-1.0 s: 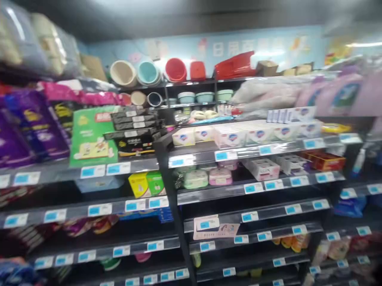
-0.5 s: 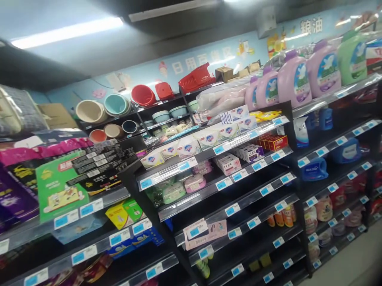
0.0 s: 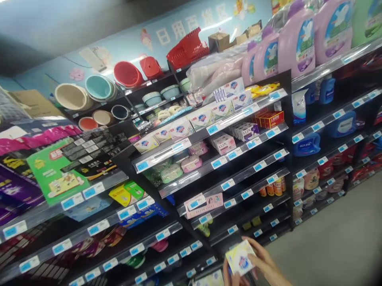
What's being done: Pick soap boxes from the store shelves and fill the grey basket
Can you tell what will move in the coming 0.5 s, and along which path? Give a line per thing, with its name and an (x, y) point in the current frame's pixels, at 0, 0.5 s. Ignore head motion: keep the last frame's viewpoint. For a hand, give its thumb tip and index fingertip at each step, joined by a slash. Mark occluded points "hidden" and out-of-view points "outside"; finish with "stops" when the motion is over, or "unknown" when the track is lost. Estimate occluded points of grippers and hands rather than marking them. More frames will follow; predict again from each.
left hand: (250, 267)/(238, 237) (245, 273)/(229, 251)
right hand: (249, 254)/(242, 239) (257, 264)/(248, 234)

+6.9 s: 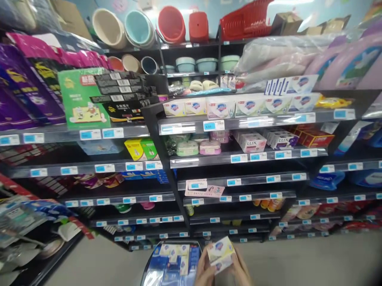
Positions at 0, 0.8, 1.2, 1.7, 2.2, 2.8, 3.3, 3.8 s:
white and yellow soap box: (221, 254) (218, 267) (217, 267) outside (217, 278) (217, 285) (218, 284) (219, 274)
left hand: (214, 266)/(212, 247) (209, 281)/(206, 258) (208, 282)/(204, 259) outside/(200, 271) (206, 281)/(203, 266) (212, 278)/(209, 265) (215, 275)/(212, 264) (217, 271)/(214, 255)

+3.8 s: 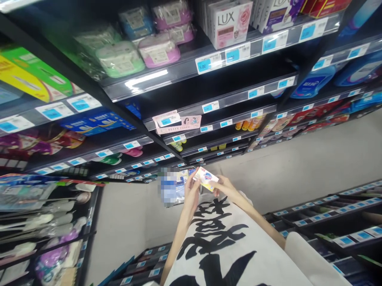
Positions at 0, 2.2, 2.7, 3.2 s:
white and yellow soap box: (207, 179) outside outside outside
right hand: (209, 181)/(210, 182) outside unknown

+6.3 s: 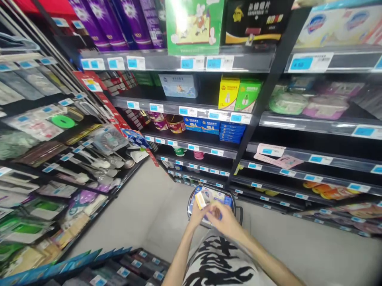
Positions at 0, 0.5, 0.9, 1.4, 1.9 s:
white and yellow soap box: (201, 201) (204, 199) (203, 202) (203, 207) (220, 207)
left hand: (211, 206)/(206, 196) (211, 207)/(206, 189) (208, 211)/(209, 196) (212, 218)/(209, 198) (220, 214)/(214, 196)

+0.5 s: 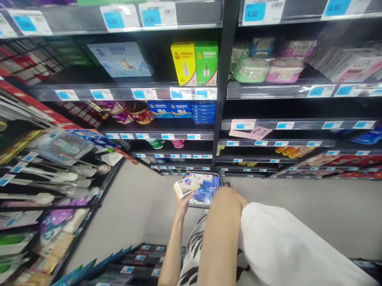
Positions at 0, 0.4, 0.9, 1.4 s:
white and yellow soap box: (187, 186) (185, 189) (183, 195) (201, 190)
left hand: (194, 192)/(188, 176) (191, 196)/(191, 181) (194, 202)/(190, 184) (201, 196)/(193, 181)

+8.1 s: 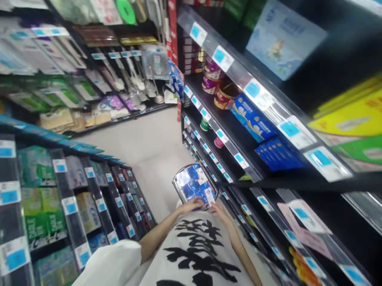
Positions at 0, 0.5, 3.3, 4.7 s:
white and yellow soap box: (209, 198) (211, 212) hidden hidden
left hand: (204, 206)/(204, 200) (209, 226)/(214, 202) (198, 234)/(203, 226) (187, 232)/(189, 231)

